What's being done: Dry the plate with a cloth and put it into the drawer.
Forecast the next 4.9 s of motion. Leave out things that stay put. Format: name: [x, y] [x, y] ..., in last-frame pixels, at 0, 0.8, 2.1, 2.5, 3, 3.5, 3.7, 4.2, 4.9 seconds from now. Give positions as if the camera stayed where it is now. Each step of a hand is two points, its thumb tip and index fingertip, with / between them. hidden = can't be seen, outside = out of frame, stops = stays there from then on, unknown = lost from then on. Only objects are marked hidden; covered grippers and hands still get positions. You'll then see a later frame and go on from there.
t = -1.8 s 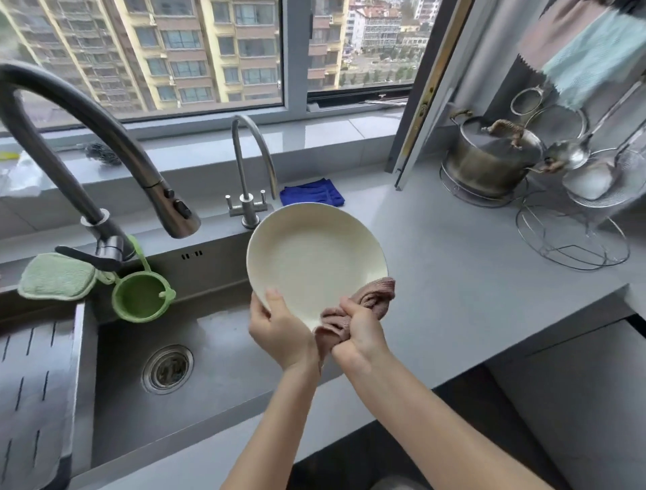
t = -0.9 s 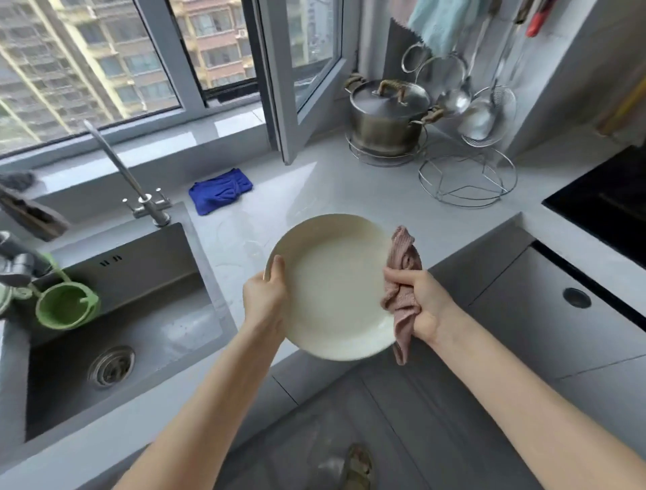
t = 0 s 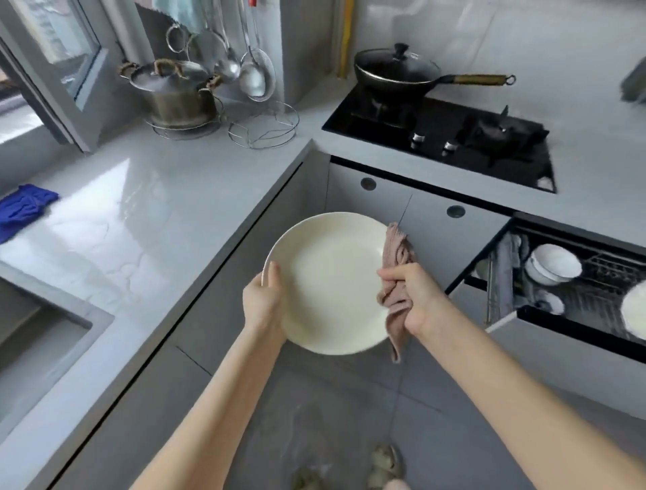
cream plate: [331, 283] outside outside outside outside outside outside outside outside
dusty pink dish cloth: [396, 286] outside outside outside outside outside outside outside outside
left hand: [273, 263]/[288, 277] outside outside/[645, 267] outside [633, 295]/[623, 307] [645, 322]/[631, 317] [640, 324]/[627, 319] [639, 336]/[638, 331] [634, 331]/[633, 327]
right hand: [371, 281]/[388, 280] outside outside outside outside outside outside outside outside

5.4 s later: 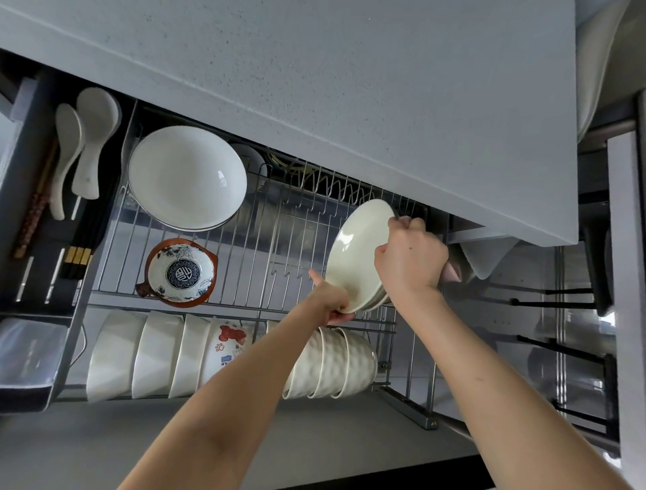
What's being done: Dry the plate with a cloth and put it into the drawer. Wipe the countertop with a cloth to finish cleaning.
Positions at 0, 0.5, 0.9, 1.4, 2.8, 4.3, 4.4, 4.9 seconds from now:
dusty pink dish cloth: [449, 271] [442, 260] [451, 276] [339, 279] hidden hidden hidden hidden
left hand: [341, 305]/[310, 270] [347, 306]/[335, 283] [343, 298]/[324, 271] [303, 247]/[340, 297] unknown
right hand: [387, 273]/[391, 249] [384, 276]/[384, 255] [391, 244]/[395, 218] [343, 272]/[379, 192] unknown

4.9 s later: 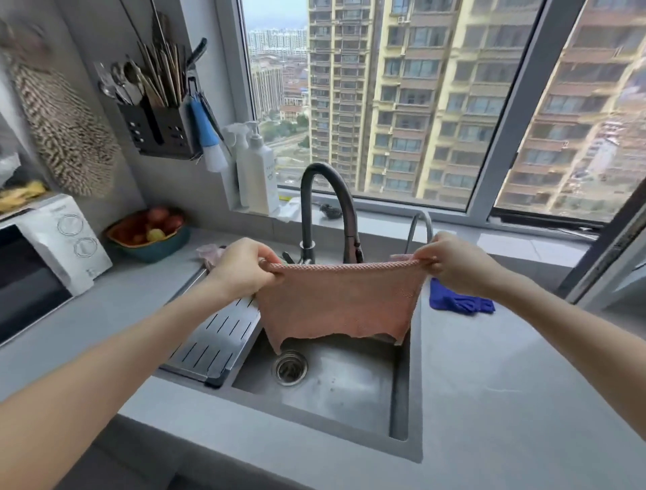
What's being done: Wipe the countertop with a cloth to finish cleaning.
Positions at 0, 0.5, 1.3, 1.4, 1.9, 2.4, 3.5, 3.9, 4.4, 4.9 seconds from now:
dusty pink dish cloth: [340, 301] [342, 196] [334, 210] [341, 216] [326, 213] stops
blue cloth: [460, 299] [460, 299] [460, 299] [460, 299] [460, 299] [459, 286] [460, 427] [553, 467] outside [513, 369]
left hand: [284, 276]/[285, 270] [293, 148]/[288, 151] [337, 164]/[342, 157] [351, 164]/[355, 157] [425, 260]/[438, 255] [401, 312]/[406, 313] [348, 409]/[357, 398] [376, 402]/[383, 393] [440, 371]/[448, 362] [454, 344]/[458, 337]
right hand: [424, 262]/[410, 261] [403, 129]/[403, 131] [364, 176]/[366, 166] [414, 190]/[414, 181] [469, 312]/[459, 290] [470, 294]/[467, 285] [443, 430]/[435, 391] [570, 450]/[576, 430] outside [507, 387]/[496, 365]

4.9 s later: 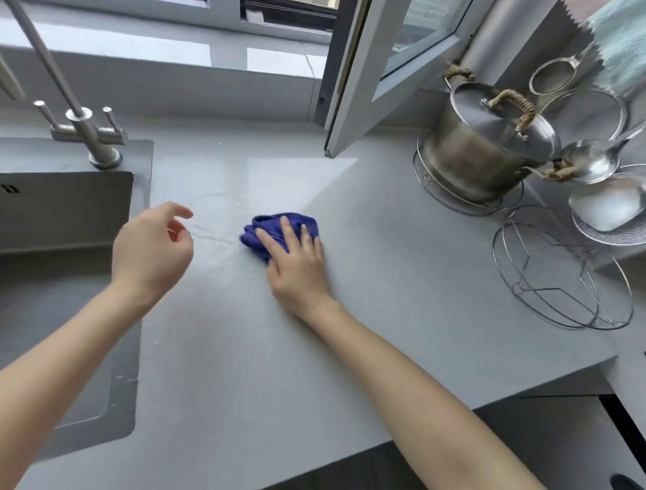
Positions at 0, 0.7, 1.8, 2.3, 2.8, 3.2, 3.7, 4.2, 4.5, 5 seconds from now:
blue cloth: [282, 235] [191, 182] [218, 245] outside [193, 377] outside hidden hidden hidden outside
left hand: [179, 229]/[190, 214] [95, 234]/[103, 218] outside outside outside outside outside outside/[40, 246] outside [47, 281]/[17, 279]
right hand: [275, 261]/[266, 236] [205, 234]/[193, 214] [316, 252]/[317, 222] [106, 313]/[107, 288] [291, 364]/[307, 325] [20, 339]/[17, 290] outside unknown

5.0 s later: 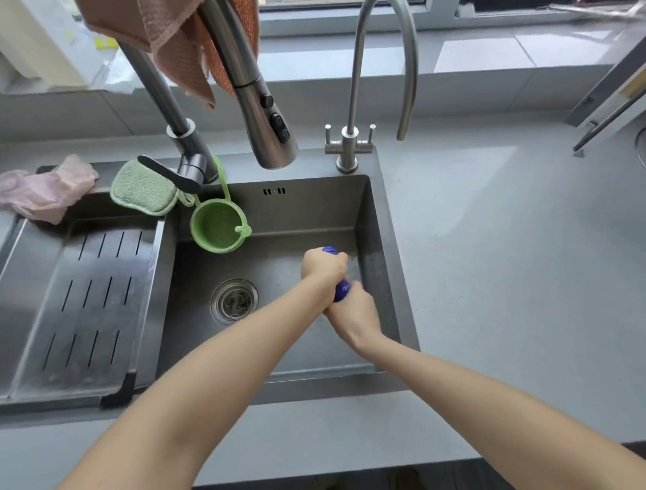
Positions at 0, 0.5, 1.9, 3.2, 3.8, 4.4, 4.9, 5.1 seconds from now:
blue cloth: [337, 278] [335, 292] [368, 309] outside [476, 154] [549, 257] [423, 298] [429, 373]
left hand: [338, 264]/[331, 263] [332, 216]/[384, 238] [352, 294]/[362, 278] [412, 190]/[416, 186] [339, 200]/[344, 193] [329, 274]/[334, 284] [313, 337]/[322, 330] [348, 333]/[354, 322]

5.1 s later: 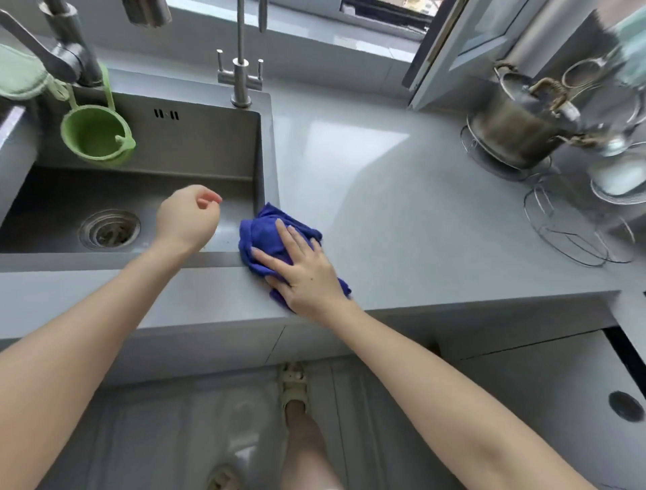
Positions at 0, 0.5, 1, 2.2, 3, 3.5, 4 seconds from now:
blue cloth: [288, 253] [435, 220] [449, 158] [317, 168] [333, 52] [317, 140] [307, 134]
left hand: [212, 202]/[221, 200] [288, 181]/[290, 174] [285, 152]/[290, 157] [310, 155]/[307, 142] [347, 86]/[341, 97] [294, 136]/[298, 139] [261, 129]/[267, 129]
right hand: [268, 278]/[255, 255] [405, 219]/[411, 205] [423, 149]/[437, 143] [342, 165]/[352, 161] [347, 52]/[348, 46] [306, 87]/[301, 90] [296, 137]/[288, 136]

